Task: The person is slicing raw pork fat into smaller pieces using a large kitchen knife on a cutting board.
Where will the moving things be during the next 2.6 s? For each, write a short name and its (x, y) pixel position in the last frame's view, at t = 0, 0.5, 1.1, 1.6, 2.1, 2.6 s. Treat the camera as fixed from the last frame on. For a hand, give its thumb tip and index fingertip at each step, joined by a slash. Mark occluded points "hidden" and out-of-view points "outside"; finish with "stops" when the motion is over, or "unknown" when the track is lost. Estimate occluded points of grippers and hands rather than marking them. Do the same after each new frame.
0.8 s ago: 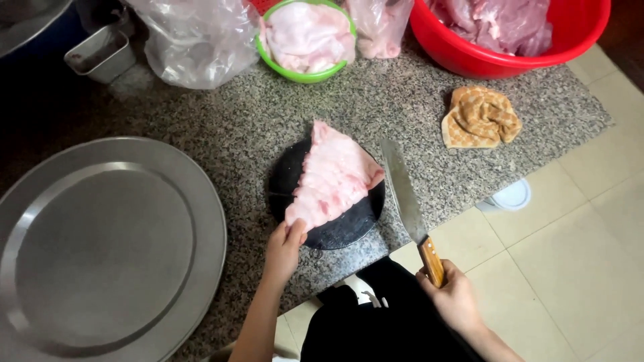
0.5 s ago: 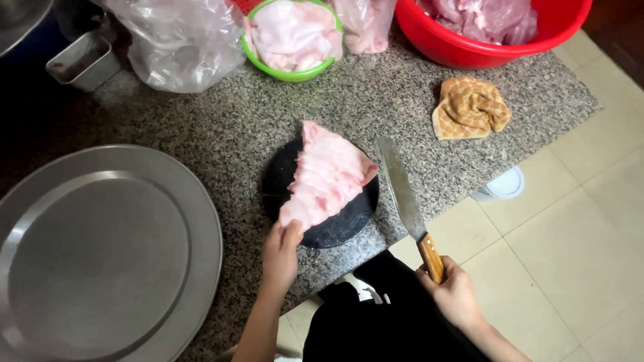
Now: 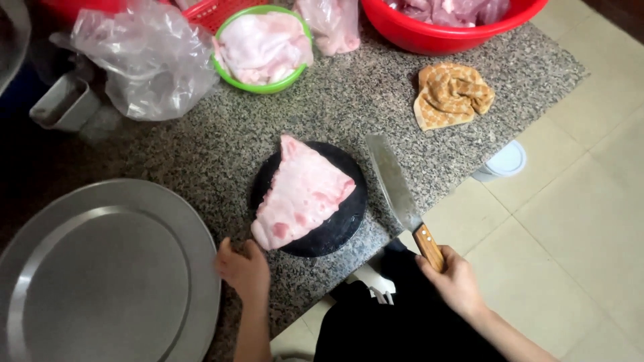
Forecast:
large kitchen knife with wooden handle: (404, 204) (400, 182) (359, 143) (359, 144) (294, 116) (322, 130)
left hand: (247, 244)/(227, 241) (309, 148)/(289, 136) (310, 150)/(287, 138) (308, 150)/(287, 133) (308, 153)/(288, 136) (310, 142)/(289, 132)
right hand: (419, 259)/(428, 262) (434, 227)/(434, 204) (399, 162)/(386, 148) (403, 160)/(388, 147) (327, 130)/(315, 120) (360, 139)/(342, 131)

